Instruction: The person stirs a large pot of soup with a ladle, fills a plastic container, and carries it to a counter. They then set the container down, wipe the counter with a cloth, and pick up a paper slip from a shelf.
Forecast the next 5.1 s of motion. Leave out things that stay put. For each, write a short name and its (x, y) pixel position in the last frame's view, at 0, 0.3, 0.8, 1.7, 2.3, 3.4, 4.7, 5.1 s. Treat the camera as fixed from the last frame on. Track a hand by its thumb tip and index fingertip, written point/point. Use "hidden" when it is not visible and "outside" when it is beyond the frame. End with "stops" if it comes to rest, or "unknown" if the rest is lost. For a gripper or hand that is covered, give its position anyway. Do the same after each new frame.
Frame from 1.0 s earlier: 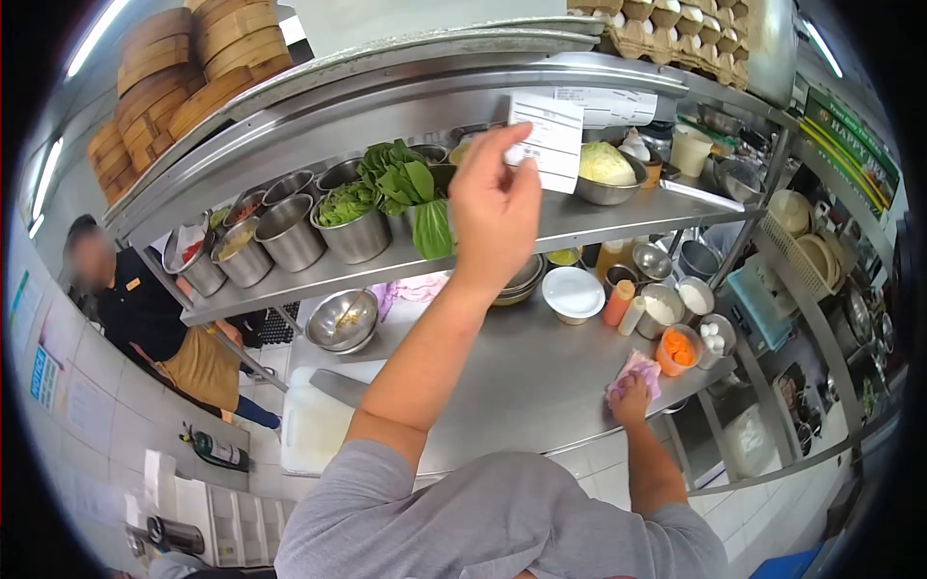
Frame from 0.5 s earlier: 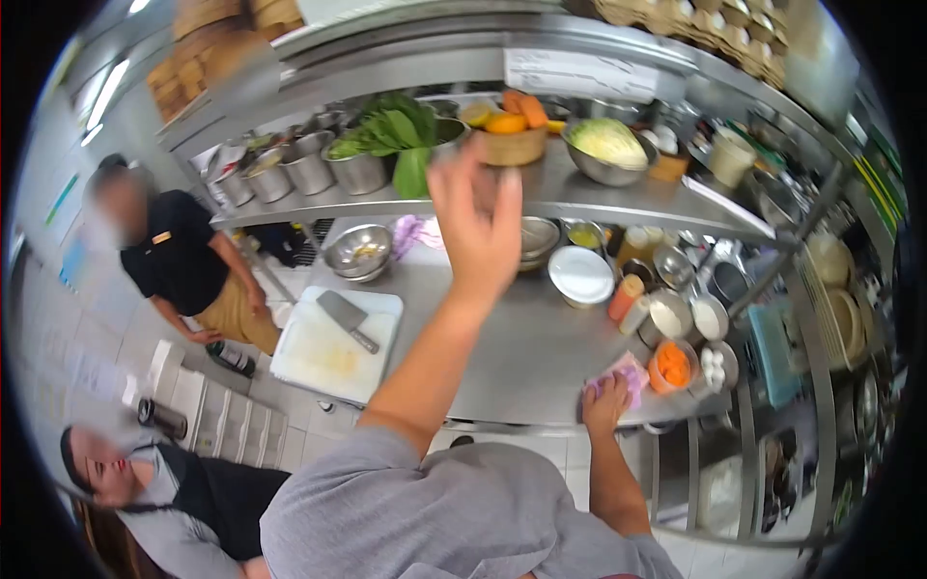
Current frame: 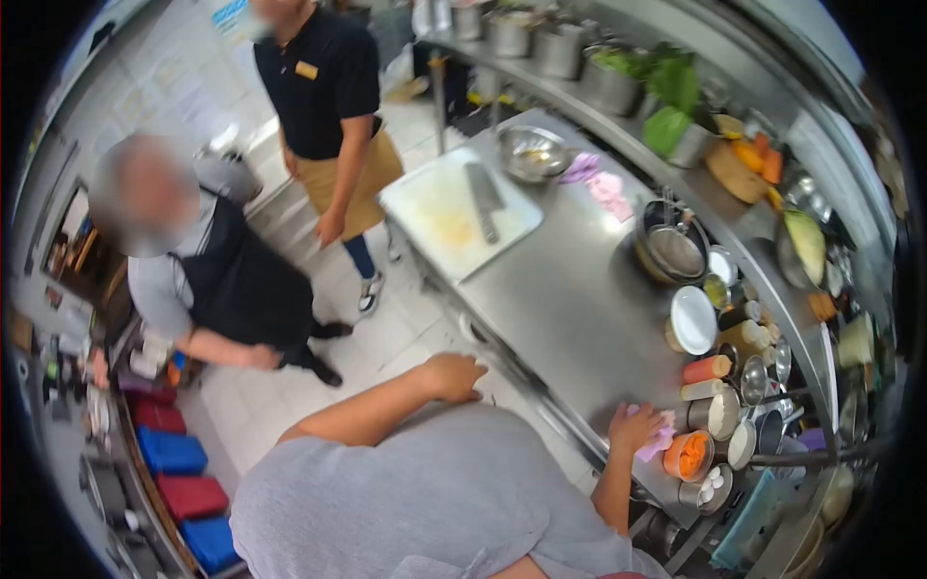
left hand: (479, 398)/(480, 372) (461, 387)/(474, 367) (404, 337)/(403, 325) (319, 245)/(315, 244) (302, 158)/(303, 165) (389, 89)/(386, 92) (498, 100)/(499, 103) (414, 125)/(420, 132)
right hand: (626, 410)/(646, 406) (520, 355)/(529, 349) (416, 302)/(419, 298) (301, 208)/(303, 209) (322, 120)/(323, 121) (418, 56)/(423, 58) (430, 66)/(429, 72) (364, 83)/(362, 92)

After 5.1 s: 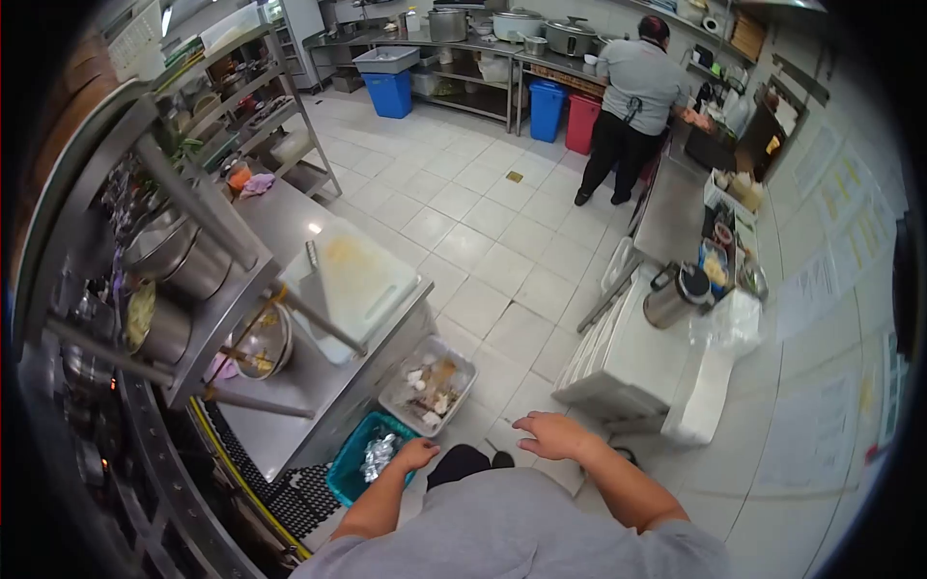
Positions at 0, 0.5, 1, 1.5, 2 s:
left hand: (441, 447)/(434, 447) (501, 266)/(496, 275) (465, 206)/(457, 213) (440, 171)/(438, 173) (439, 87)/(436, 92)
right hand: (521, 444)/(519, 428) (545, 276)/(545, 274) (579, 269)/(583, 274) (517, 103)/(519, 107) (530, 129)/(532, 133)

